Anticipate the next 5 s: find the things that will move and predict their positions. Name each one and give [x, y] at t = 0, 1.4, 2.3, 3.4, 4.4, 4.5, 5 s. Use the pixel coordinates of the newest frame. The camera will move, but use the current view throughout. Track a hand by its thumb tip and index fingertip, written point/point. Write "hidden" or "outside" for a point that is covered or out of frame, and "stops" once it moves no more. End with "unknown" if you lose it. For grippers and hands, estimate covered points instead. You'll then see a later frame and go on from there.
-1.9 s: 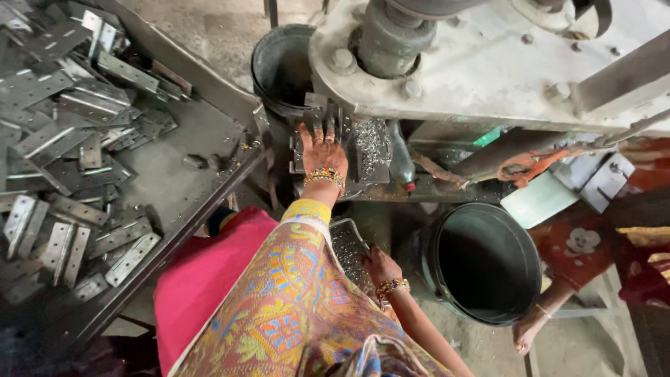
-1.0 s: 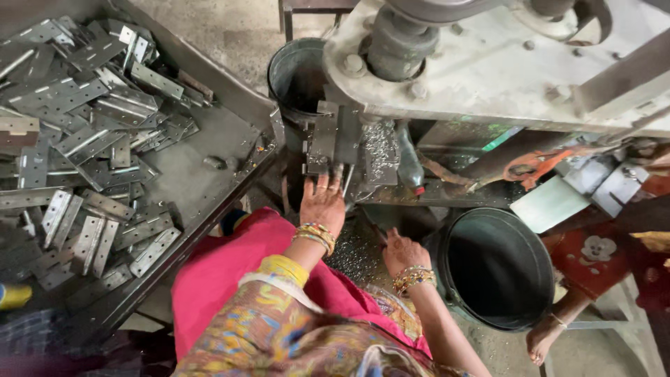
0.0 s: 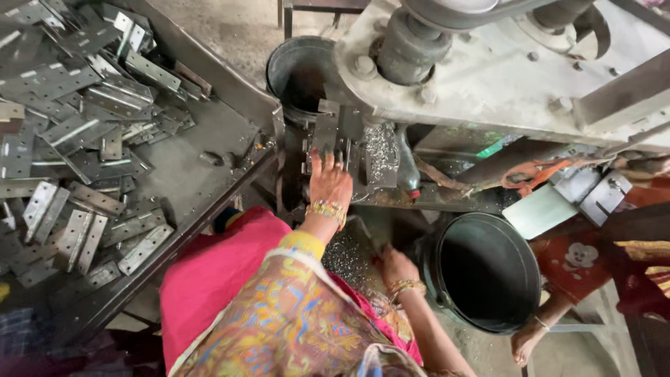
bent metal lever handle: [367, 235] [383, 234] [406, 221] [375, 230] stops
steel hinge: [342, 152] [350, 127] [350, 127] [350, 127] [350, 127] [350, 127] hidden
steel hinge: [81, 241] [81, 241] [317, 203] [348, 172] [353, 159] [353, 157] [351, 147]
left hand: [343, 181]/[338, 177] [318, 173]/[309, 162] [314, 210]/[315, 197] [350, 192]/[342, 175] [366, 180]/[349, 164] [357, 188]/[349, 180] [360, 185]/[351, 185]
right hand: [374, 259]/[386, 253] [390, 259]/[403, 248] [331, 222]/[326, 214] [384, 249]/[393, 234] [384, 241]/[392, 243] stops

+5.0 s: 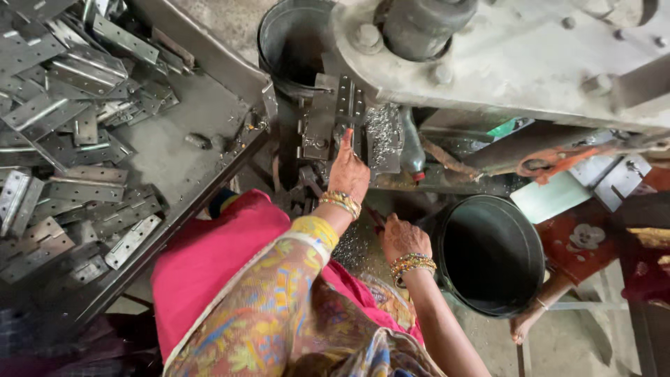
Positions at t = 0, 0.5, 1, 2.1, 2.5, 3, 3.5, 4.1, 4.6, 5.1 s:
bent metal lever handle: [374, 217] [365, 232] [367, 225] [377, 218] [376, 223] [364, 226] [364, 225] [365, 227] [368, 226] [362, 222]
steel hinge: [350, 128] [351, 131] [346, 121] [357, 166] [350, 139] [341, 139] [347, 126] [348, 118] [358, 107] [352, 108]
steel hinge: [19, 204] [19, 204] [19, 204] [19, 204] [19, 204] [19, 204] [19, 204] [19, 204] [19, 204] outside
left hand: [359, 168]/[349, 168] [347, 171]/[342, 154] [344, 158]/[341, 142] [345, 199]/[345, 182] [364, 170]/[359, 166] [347, 164]/[339, 151] [342, 153]/[340, 136] [339, 152]/[344, 129] [352, 141]/[349, 130] [44, 200]/outside
right hand: [380, 227]/[392, 226] [368, 248]/[377, 245] [372, 245]/[382, 243] [382, 240]/[396, 224] [378, 237]/[392, 226] [370, 250]/[378, 250] [366, 249]/[373, 245] [366, 251]/[373, 250] [372, 254]/[375, 252] [362, 247]/[376, 243]

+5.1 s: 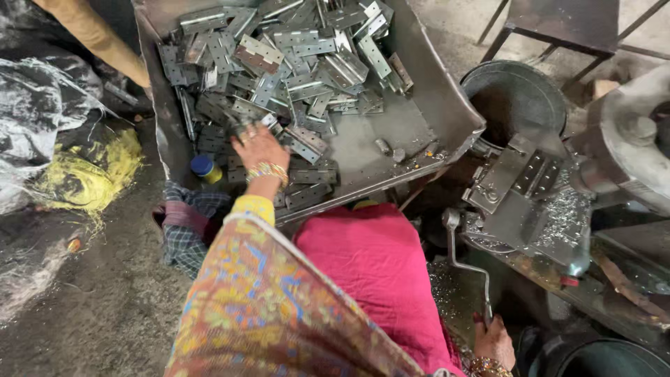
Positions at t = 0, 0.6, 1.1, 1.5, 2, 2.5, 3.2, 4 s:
bent metal lever handle: [487, 291] [560, 309] [538, 296] [523, 287] [502, 298] [504, 299] [493, 301] [548, 287]
steel hinge: [258, 128] [442, 203] [570, 254] [534, 220] [540, 207] [551, 196] [555, 188] [541, 227]
left hand: [284, 145]/[260, 125] [419, 213]/[431, 199] [512, 237]/[534, 230] [502, 239]/[505, 220] [514, 224]/[511, 210] [524, 213]/[525, 197] [524, 207]/[527, 194] [528, 257]/[524, 251]
right hand: [474, 315]/[490, 321] [496, 278]/[520, 260] [570, 271]/[580, 248] [525, 317]/[539, 307] [505, 332]/[515, 332] [498, 327]/[507, 335] [483, 329]/[493, 334] [546, 300]/[568, 293]

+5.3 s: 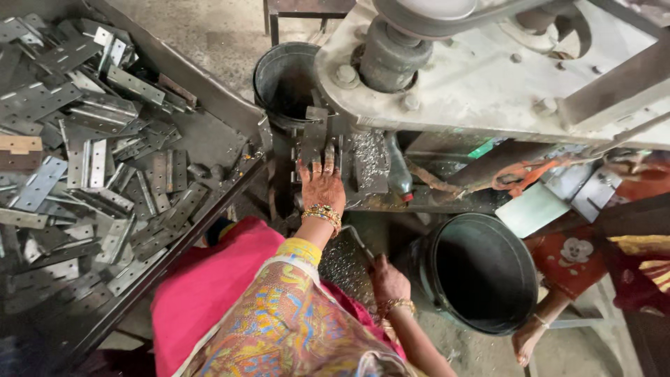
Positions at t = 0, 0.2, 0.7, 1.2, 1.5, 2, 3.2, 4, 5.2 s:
bent metal lever handle: [360, 243] [362, 243] [362, 241] [358, 252] [360, 245] [373, 215] [367, 229] [363, 242] [363, 239]
steel hinge: [334, 159] [333, 159] [335, 148] [327, 144] [319, 142] [335, 134] [335, 134] [335, 134] hidden
steel hinge: [170, 171] [170, 171] [170, 171] [170, 171] [170, 171] [168, 161] [336, 179] [335, 158] [335, 138]
left hand: [336, 179]/[335, 166] [331, 186]/[329, 175] [336, 171]/[332, 165] [337, 172]/[331, 153] [327, 173]/[323, 153] [206, 185]/[175, 160] [346, 206]/[336, 192] [339, 169]/[337, 156] [334, 159]/[334, 143]
right hand: [370, 264]/[380, 260] [374, 266]/[383, 261] [370, 271]/[379, 265] [366, 274]/[375, 269] [367, 275]/[374, 269] [392, 217]/[403, 210] [376, 251]/[385, 233] [379, 264]/[388, 258] [375, 270]/[384, 261]

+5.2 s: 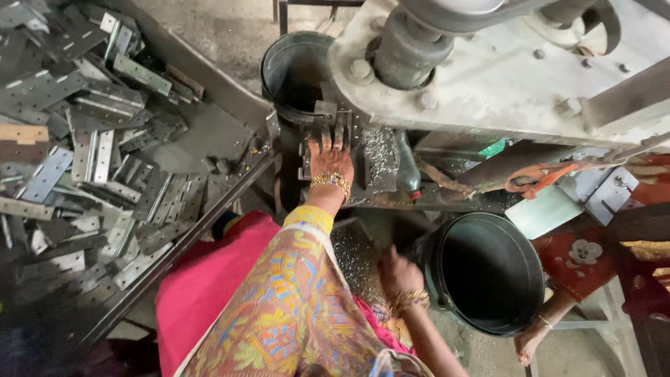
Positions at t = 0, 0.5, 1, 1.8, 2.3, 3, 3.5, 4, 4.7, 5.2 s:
bent metal lever handle: [370, 237] [374, 226] [375, 227] [374, 233] [369, 236] [375, 240] [386, 234] [386, 236] [381, 234] [378, 232]
steel hinge: [345, 134] [355, 172] [344, 166] [348, 152] [347, 141] [351, 132] [358, 131] stops
steel hinge: hidden hidden hidden hidden hidden hidden [192, 179] [182, 173] [371, 215] [351, 177]
left hand: [344, 155]/[345, 139] [350, 201]/[346, 182] [344, 190]/[341, 185] [349, 169]/[344, 157] [347, 162]/[344, 147] [355, 161]/[355, 148] [210, 185]/[205, 184] [175, 181]/[176, 183] [354, 217]/[357, 209] [354, 200]/[348, 192]
right hand: [380, 269]/[390, 260] [388, 243]/[395, 231] [390, 240]/[395, 230] [386, 263]/[396, 250] [379, 268]/[388, 254] [382, 268]/[388, 262] [391, 257]/[402, 248] [392, 261]/[401, 241] [382, 220]/[380, 207] [391, 250]/[398, 241]

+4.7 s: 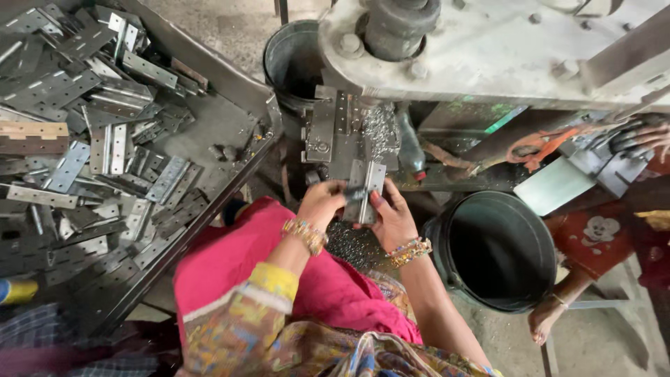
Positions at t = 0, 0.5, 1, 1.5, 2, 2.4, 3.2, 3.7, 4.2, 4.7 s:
bent metal lever handle: [378, 212] [374, 210] [376, 220] [374, 222] [369, 228] [378, 211] [377, 204] [378, 216] [371, 228] [369, 226]
steel hinge: [364, 192] [343, 157] [342, 143] [346, 127] [344, 117] [353, 166] [340, 146] [346, 145] [347, 133] [344, 121]
left hand: [349, 196]/[351, 188] [348, 179]/[342, 173] [344, 163]/[340, 155] [347, 148]/[343, 137] [347, 141]/[341, 129] [339, 193]/[343, 175] [344, 166]/[338, 156] [347, 169]/[340, 155] [348, 154]/[342, 140] [339, 150]/[336, 130]
right hand: [374, 194]/[372, 182] [388, 227]/[395, 218] [389, 243]/[397, 238] [381, 246]/[389, 243] [375, 250]/[382, 247] [384, 229]/[396, 214] [387, 221]/[397, 208] [387, 242]/[395, 237] [378, 246]/[389, 243] [373, 250]/[382, 247]

